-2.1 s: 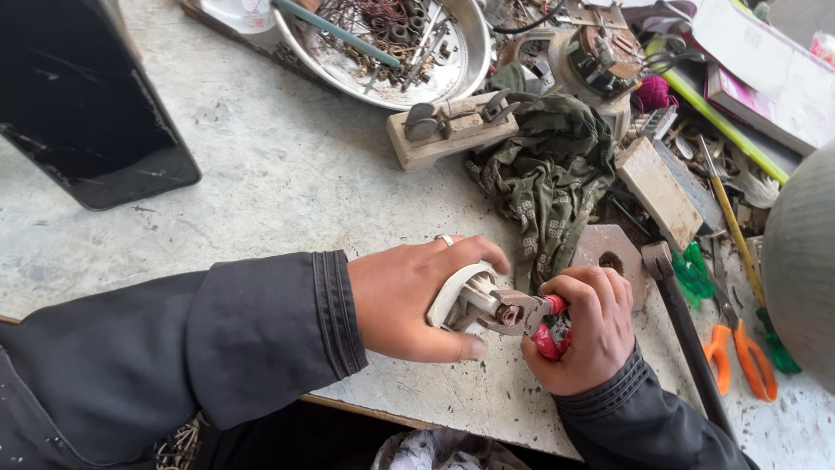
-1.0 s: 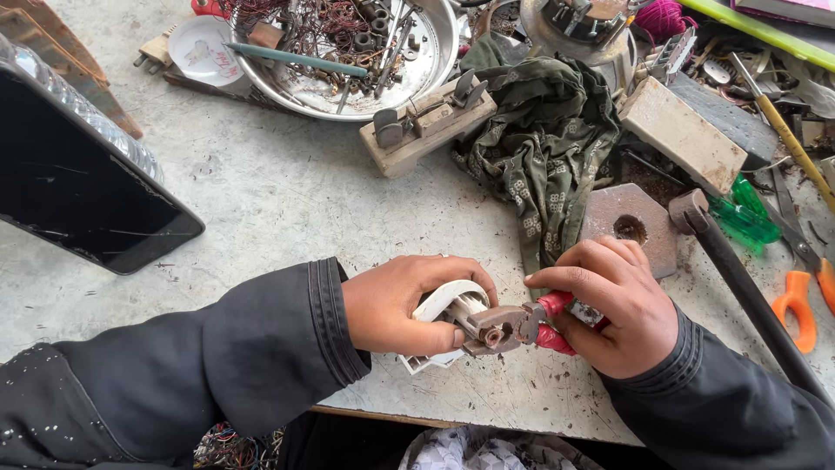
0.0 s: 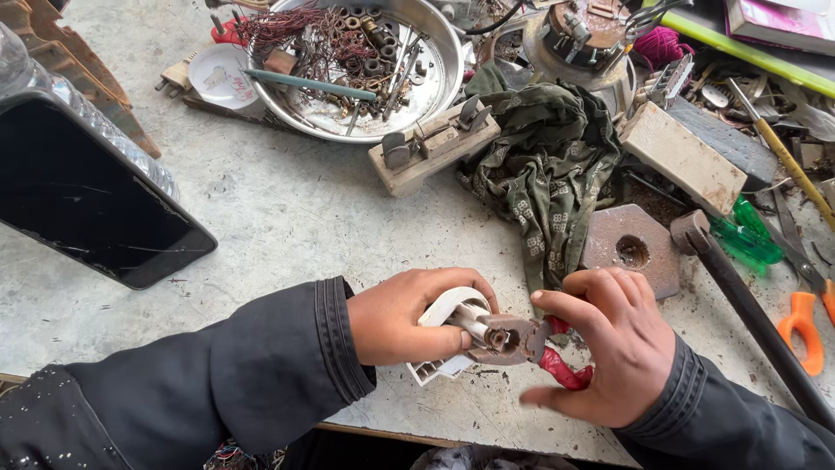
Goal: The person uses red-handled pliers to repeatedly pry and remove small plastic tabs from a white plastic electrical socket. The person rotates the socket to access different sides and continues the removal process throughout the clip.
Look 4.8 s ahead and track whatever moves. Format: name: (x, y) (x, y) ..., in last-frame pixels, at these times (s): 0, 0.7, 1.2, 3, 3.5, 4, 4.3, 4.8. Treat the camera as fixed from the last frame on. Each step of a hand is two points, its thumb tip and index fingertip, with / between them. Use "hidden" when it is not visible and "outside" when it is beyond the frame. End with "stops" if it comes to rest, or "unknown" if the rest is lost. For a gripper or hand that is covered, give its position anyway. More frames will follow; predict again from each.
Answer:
white plastic socket housing: (450, 326) (459, 312) (475, 320) hidden (681, 327) (518, 301) (513, 309) (496, 308)
red-handled pliers: (535, 342) (539, 329) (547, 327) outside (772, 418) (603, 311) (597, 336) (597, 358)
left hand: (458, 344)/(488, 316) (463, 324)/(485, 281) (486, 408)/(497, 255) unknown
right hand: (531, 380)/(544, 289) (545, 380)/(549, 308) (550, 378)/(552, 305) outside (741, 458)/(715, 395) (591, 365)/(597, 293) (586, 397)/(598, 315) (585, 416)/(597, 339)

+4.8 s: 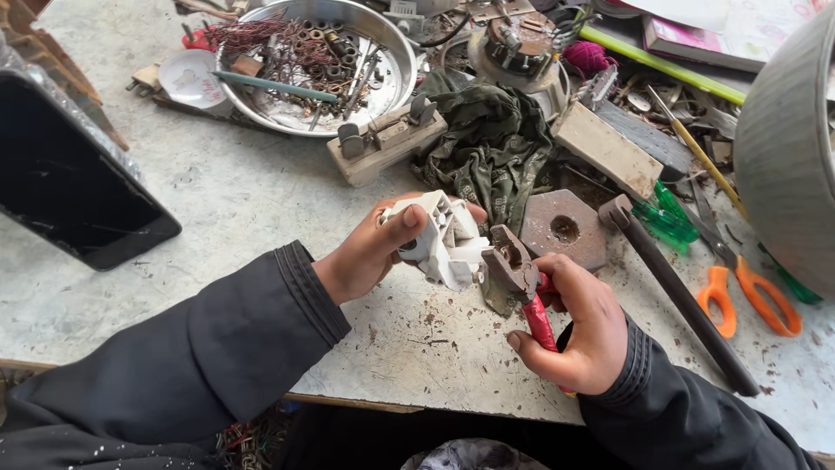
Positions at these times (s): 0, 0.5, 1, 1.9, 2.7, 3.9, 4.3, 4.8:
white plastic socket housing: (438, 238) (450, 229) (445, 255) (451, 252) (459, 271) (480, 243) (477, 257) (473, 253)
red-handled pliers: (528, 290) (524, 284) (519, 297) (523, 289) (541, 304) (561, 296) (546, 298) (550, 305)
left hand: (414, 214)/(471, 205) (467, 296)/(469, 162) (440, 322)/(492, 201) (456, 300)/(479, 220) (461, 337)/(500, 231) (477, 321)/(482, 186) (506, 307)/(498, 214) (496, 297)/(503, 235)
right hand: (519, 338)/(528, 275) (519, 313)/(539, 264) (523, 315)/(531, 270) (493, 323)/(524, 252) (524, 329)/(532, 286) (546, 314)/(538, 298) (533, 318)/(526, 299) (535, 331)/(527, 307)

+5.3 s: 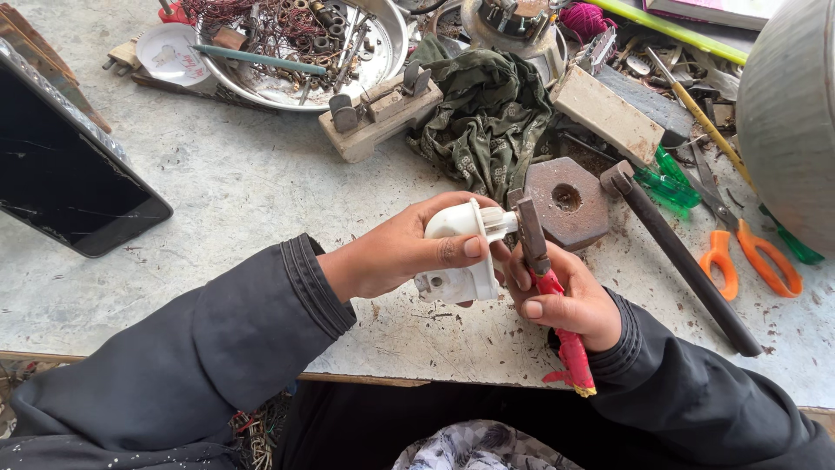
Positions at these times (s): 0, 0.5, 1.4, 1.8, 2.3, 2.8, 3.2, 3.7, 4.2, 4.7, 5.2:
white plastic socket housing: (461, 248) (445, 229) (429, 219) (408, 171) (451, 223) (462, 260) (463, 256) (459, 244) (431, 178) (442, 205) (392, 419)
red-handled pliers: (545, 281) (521, 266) (514, 280) (485, 260) (472, 298) (472, 298) (472, 298) (472, 298) (472, 298) (472, 298) (515, 292)
left hand: (476, 242)/(499, 213) (457, 213)/(481, 192) (423, 182)/(468, 173) (423, 171)/(424, 126) (472, 277)/(486, 180) (467, 310)/(504, 228) (472, 303)/(497, 233) (467, 289)/(486, 217) (446, 218)/(450, 147) (455, 249)/(466, 168) outside/(411, 357)
right hand: (531, 303)/(520, 278) (522, 298)/(492, 261) (510, 322)/(488, 269) (516, 291)/(494, 242) (515, 279)/(523, 218) (514, 291)/(516, 257) (509, 290)/(525, 261) (496, 298)/(517, 243) (483, 292)/(482, 249) (470, 272)/(477, 232) (540, 257)/(542, 236)

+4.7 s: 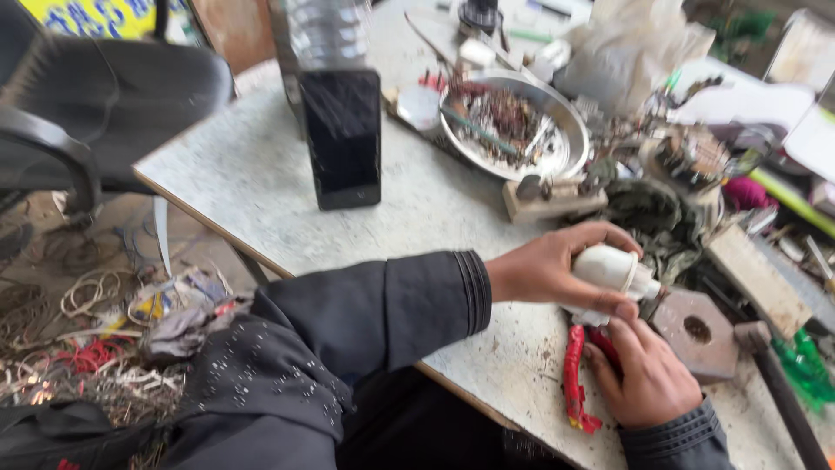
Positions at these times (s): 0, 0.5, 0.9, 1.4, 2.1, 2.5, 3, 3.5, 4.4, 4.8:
white plastic socket housing: (611, 277) (529, 420) (484, 420) outside outside outside outside outside outside outside
red-handled pliers: (583, 350) (658, 372) outside outside outside outside outside outside outside outside
left hand: (619, 312)/(636, 258) outside/(559, 379) outside/(504, 381) outside/(544, 430) outside outside outside outside outside outside
right hand: (593, 348)/(613, 316) (674, 359)/(683, 341) outside/(630, 452) outside outside outside outside outside outside outside

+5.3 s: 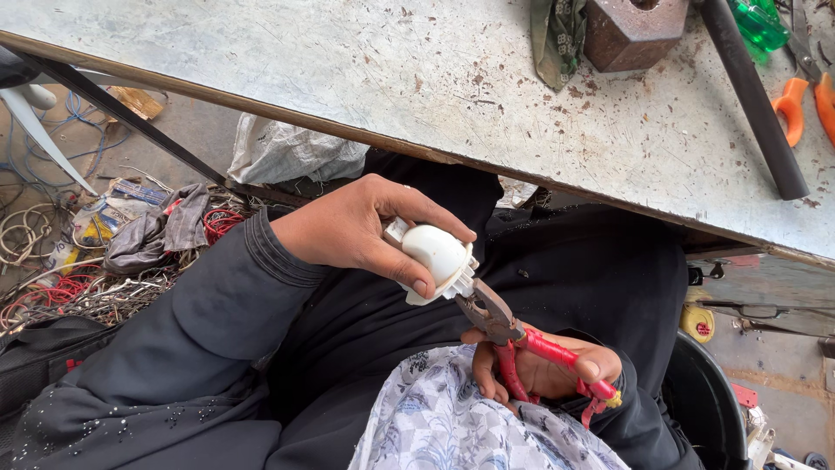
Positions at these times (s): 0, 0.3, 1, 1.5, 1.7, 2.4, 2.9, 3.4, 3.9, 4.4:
white plastic socket housing: (436, 260) (435, 261) (430, 261) (427, 250) (427, 249) (420, 240) (422, 243) stops
red-handled pliers: (519, 341) (519, 340) (513, 345) (509, 334) (508, 335) (510, 337) (513, 330) (512, 328) stops
left hand: (426, 296)/(465, 239) (424, 296)/(467, 237) (426, 279)/(463, 252) (428, 272)/(462, 244) (427, 267)/(461, 242) (417, 253)/(451, 231) (420, 257)/(453, 234) (423, 258)/(456, 237) stops
right hand: (593, 360)/(467, 338) (595, 368)/(465, 333) (597, 367)/(460, 341) (582, 334)/(462, 316) (545, 324)/(458, 319) (533, 336)/(463, 321) (551, 327)/(467, 322) (545, 321)/(467, 319) (573, 330)/(467, 315) (588, 307)/(470, 312)

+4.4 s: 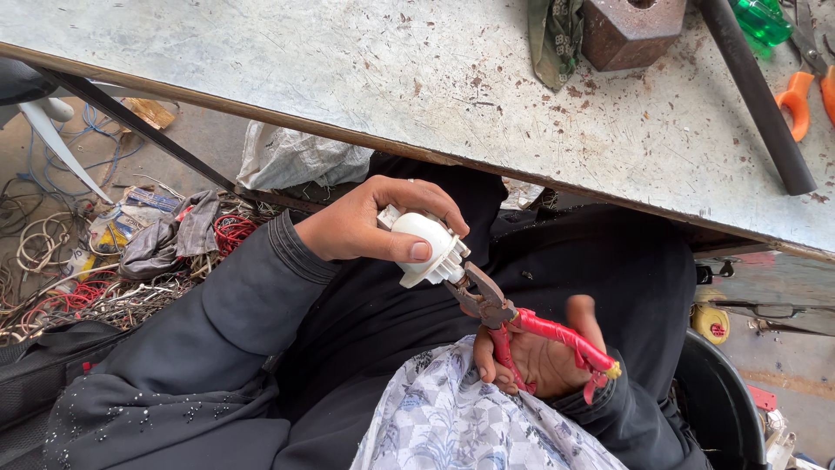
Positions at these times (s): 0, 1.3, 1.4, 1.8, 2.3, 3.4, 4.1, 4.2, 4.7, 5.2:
white plastic socket housing: (427, 247) (446, 246) (450, 244) (482, 258) (487, 296) (476, 300) (458, 336) (468, 328) (457, 353) (453, 372)
red-handled pliers: (514, 322) (531, 301) (541, 293) (594, 295) (582, 322) (567, 343) (554, 358) (565, 350) (557, 377) (569, 407)
left hand: (426, 258)/(458, 235) (462, 221)/(482, 220) (465, 210)/(488, 214) (492, 239)/(502, 190) (486, 327)/(528, 276) (480, 354)/(518, 286) (466, 386)/(486, 326) (480, 384)/(492, 305) (462, 391)/(473, 337) (458, 409)/(468, 347)
right hand: (592, 305)/(474, 312) (546, 349)/(526, 270) (561, 336)/(544, 259) (616, 328)/(593, 255) (606, 362)/(594, 291) (593, 371)/(576, 313) (582, 371)/(566, 326) (584, 370)/(571, 320) (581, 387)/(576, 342) (601, 451)/(577, 366)

